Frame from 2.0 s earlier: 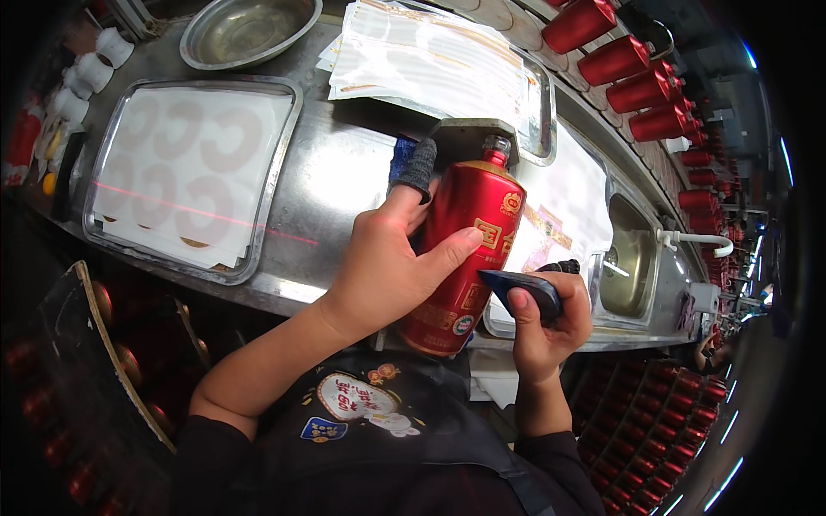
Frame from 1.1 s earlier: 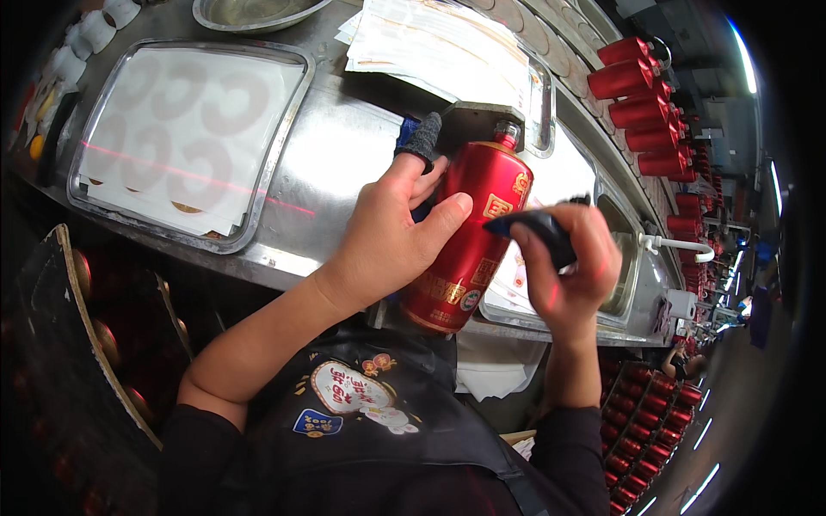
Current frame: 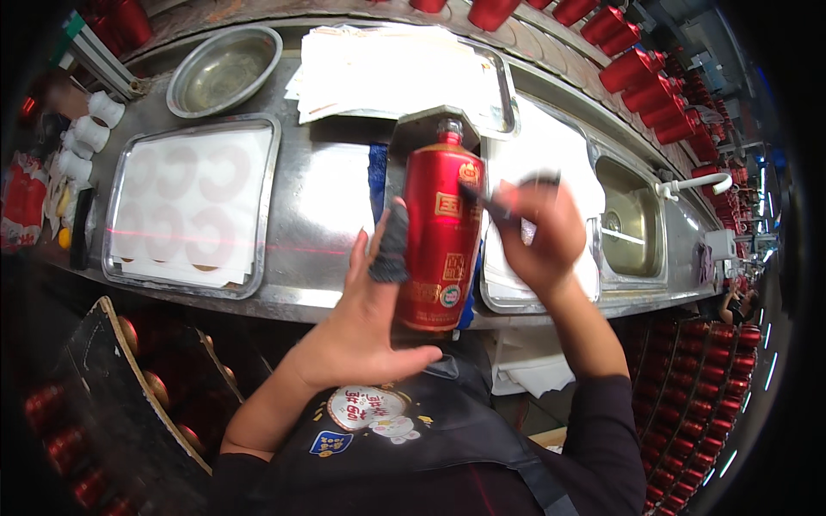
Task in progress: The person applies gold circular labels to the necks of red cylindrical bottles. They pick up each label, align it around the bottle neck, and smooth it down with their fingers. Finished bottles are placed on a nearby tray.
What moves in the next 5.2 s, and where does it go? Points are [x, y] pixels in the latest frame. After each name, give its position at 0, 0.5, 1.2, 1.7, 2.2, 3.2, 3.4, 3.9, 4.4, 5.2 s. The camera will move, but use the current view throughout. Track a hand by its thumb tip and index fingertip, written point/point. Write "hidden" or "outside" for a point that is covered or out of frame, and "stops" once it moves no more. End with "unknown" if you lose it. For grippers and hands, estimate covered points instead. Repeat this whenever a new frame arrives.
dark blue scraper: [493, 206] [457, 332] [493, 310] [496, 286] [442, 350] [517, 198] [514, 222] [499, 286] [500, 277] [518, 283]
left hand: [435, 351]/[411, 211] [441, 332]/[424, 219] [422, 317]/[401, 210] [424, 306]/[409, 218] [442, 308]/[430, 241] [430, 324]/[389, 217] [427, 323]/[383, 211] [439, 206]/[404, 166] [424, 209]/[393, 162] [437, 203]/[403, 152]
right hand: [493, 206]/[498, 190] [457, 323]/[463, 330] [479, 301]/[489, 295] [498, 277]/[499, 281] [437, 342]/[454, 339] [509, 191]/[517, 181] [528, 204]/[523, 195] [496, 235]/[486, 226] [498, 221]/[491, 210] [520, 225]/[504, 223]

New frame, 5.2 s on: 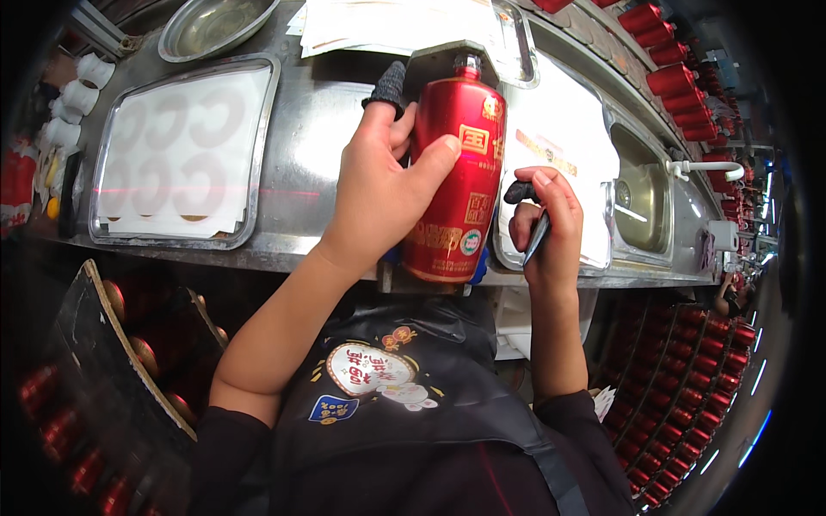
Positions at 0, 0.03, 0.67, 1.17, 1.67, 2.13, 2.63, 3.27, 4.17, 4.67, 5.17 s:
red bottle with gold lettering: [457, 174] [457, 175] [448, 173] [448, 223] [84, 481] [93, 452] hidden hidden hidden hidden hidden
dark blue scraper: [536, 237] [536, 239] hidden hidden hidden hidden [475, 208] [568, 135] [642, 74] [613, 142] [538, 133]
plain red bottle: hidden hidden hidden hidden hidden hidden outside outside outside [572, 65] [434, 100]
left hand: [454, 140]/[416, 88] [452, 141]/[415, 88] [480, 56]/[438, 62] [432, 73]/[400, 59] unknown
right hand: [540, 175]/[522, 173] [540, 177]/[520, 174] [436, 250]/[497, 171] [458, 305]/[513, 203] [377, 273]/[299, 203] [410, 218]/[381, 131] [478, 151]/[427, 165] outside [649, 5]/[613, 3] [631, 60]/[586, 54] [500, 61]/[486, 20]

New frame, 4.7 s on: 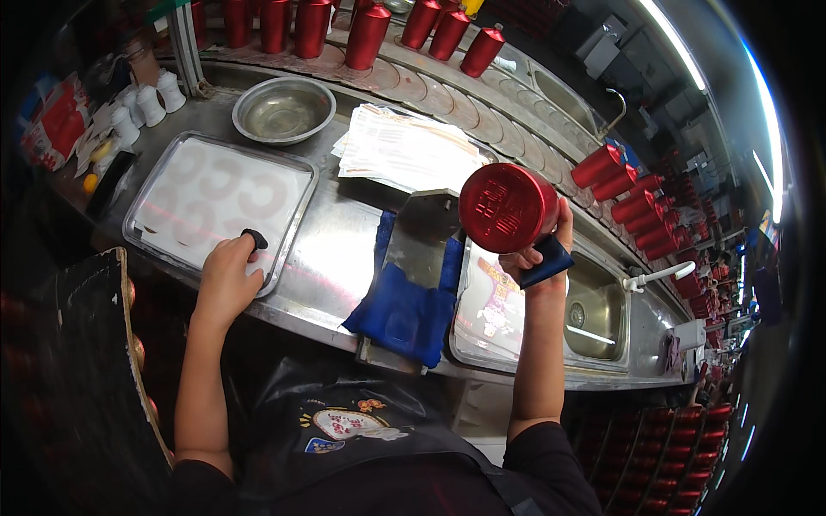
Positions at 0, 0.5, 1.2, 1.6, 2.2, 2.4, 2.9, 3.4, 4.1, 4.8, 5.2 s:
dark blue scraper: [547, 261] [485, 254] hidden hidden hidden hidden [531, 286] [529, 306] [526, 330] [492, 335] [443, 364]
plain red bottle: [511, 208] [420, 227] [344, 244] [349, 236] [346, 250] stops
translucent white cover sheet: [222, 204] [222, 204] [217, 204] [228, 187] [199, 86] [244, 37] [626, 230] [537, 443] hidden hidden hidden
left hand: [254, 271]/[252, 255] [257, 268]/[254, 262] [257, 257]/[253, 252] [203, 189]/[204, 176] [171, 6]/outside outside [618, 244]/[667, 212] [207, 128]/[211, 122] [176, 177]/[163, 173] [165, 172]/[156, 165] [174, 151]/[164, 155]
right hand: [568, 197]/[531, 197] [463, 206]/[465, 175] [386, 271]/[328, 201] [352, 280]/[349, 190] [431, 217]/[419, 168] [391, 188]/[415, 124] [572, 233]/[567, 222] [529, 441]/[518, 451] [548, 293]/[560, 273] [503, 293]/[511, 271] [423, 349]/[420, 325]

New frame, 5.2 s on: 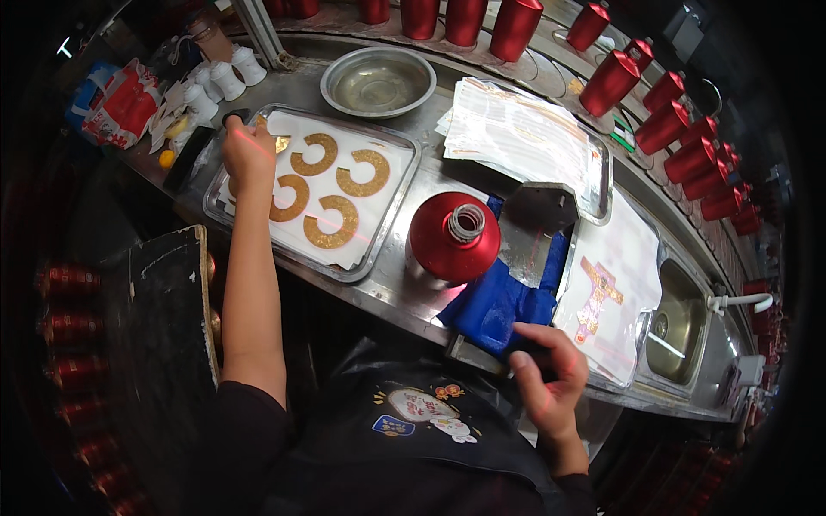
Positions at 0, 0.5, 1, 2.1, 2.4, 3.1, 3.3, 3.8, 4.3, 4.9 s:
dark blue scraper: [531, 372] [423, 415] [501, 376] [498, 309] [497, 307] [502, 301] [498, 306] stops
gold C-shaped label: [270, 134] [358, 386] [482, 312] [468, 252] stops
left hand: [258, 125]/[246, 129] [347, 268]/[316, 234] [440, 305]/[411, 260] [452, 248]/[423, 218] [446, 245]/[421, 217] [443, 244]/[425, 211] [438, 238]/[423, 204] [447, 244]/[427, 193] [451, 249]/[424, 193] [454, 247]/[425, 199]
right hand: [515, 356]/[518, 330] [400, 349]/[375, 307] [500, 297]/[509, 285] [477, 252]/[515, 170] [479, 252]/[515, 175] [494, 238]/[517, 168] [485, 242]/[507, 172] [484, 243]/[509, 169] [480, 247]/[511, 172] [484, 241]/[504, 172]

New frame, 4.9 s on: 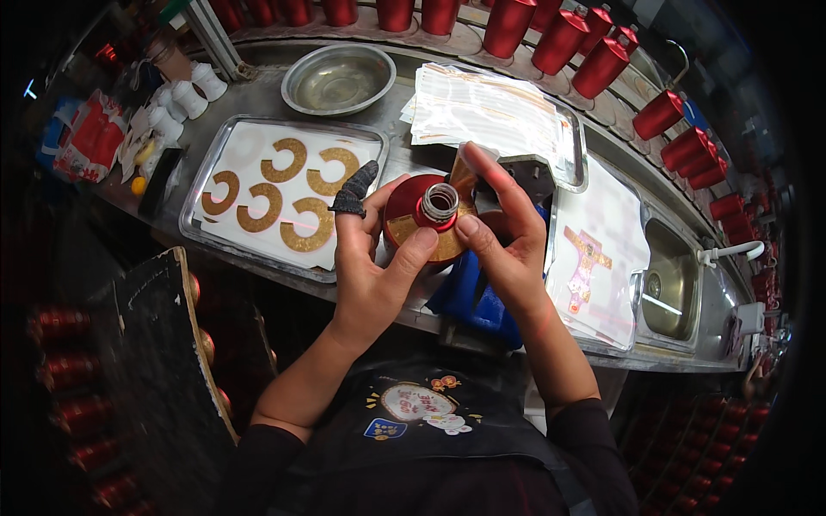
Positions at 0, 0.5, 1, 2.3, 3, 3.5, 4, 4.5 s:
dark blue scraper: [481, 284] [477, 292] [482, 292] hidden [490, 286] [491, 286] [491, 293] [484, 302]
plain red bottle: [426, 222] [424, 222] [427, 221] [426, 221] [434, 237] [436, 237] [437, 232] [439, 231]
gold C-shaped label: [441, 239] [439, 238] [437, 231] [433, 223] [434, 248] [436, 248] stops
left hand: [430, 233]/[395, 189] [429, 234]/[397, 186] [452, 241]/[403, 184] [457, 266]/[446, 244] [444, 284]/[424, 182] [440, 292]/[433, 183] [447, 244]/[435, 182] [442, 240]/[430, 162]
right hand: [461, 222]/[473, 151] [455, 230]/[472, 151] [457, 227]/[479, 151] [472, 195]/[469, 140] [466, 214]/[478, 140] [466, 217]/[484, 141] [462, 233]/[490, 141] [476, 224]/[494, 160]

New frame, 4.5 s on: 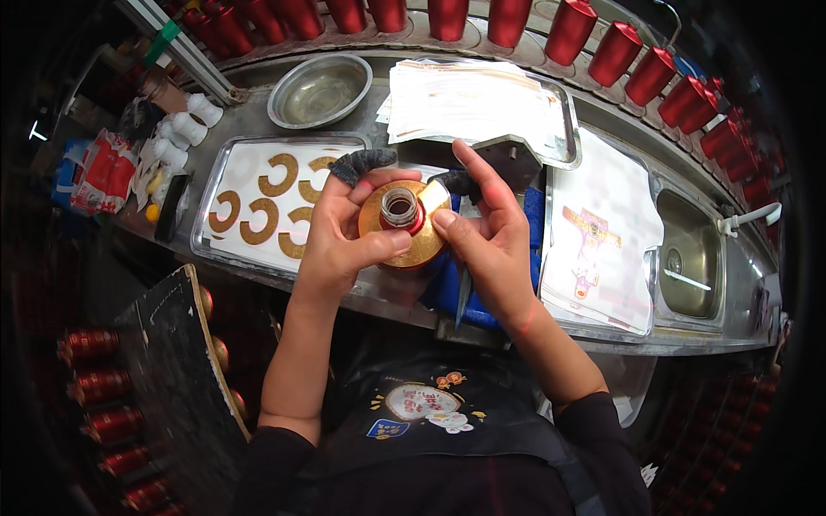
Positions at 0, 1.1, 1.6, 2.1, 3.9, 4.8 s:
dark blue scraper: [462, 294] [485, 271] [478, 311] [484, 299] [470, 223] [483, 208]
plain red bottle: [403, 227] [402, 241] [392, 245] [394, 246] [393, 239] [396, 235]
left hand: [404, 235]/[392, 160] [427, 253]/[405, 196] [407, 259]/[408, 196] [407, 261]/[404, 205] [390, 262]/[388, 196] [397, 255]/[384, 192]
right hand: [443, 216]/[460, 147] [429, 207]/[418, 189] [431, 266]/[430, 213] [443, 235]/[427, 213] [453, 216]/[470, 194] [467, 186]/[487, 175]

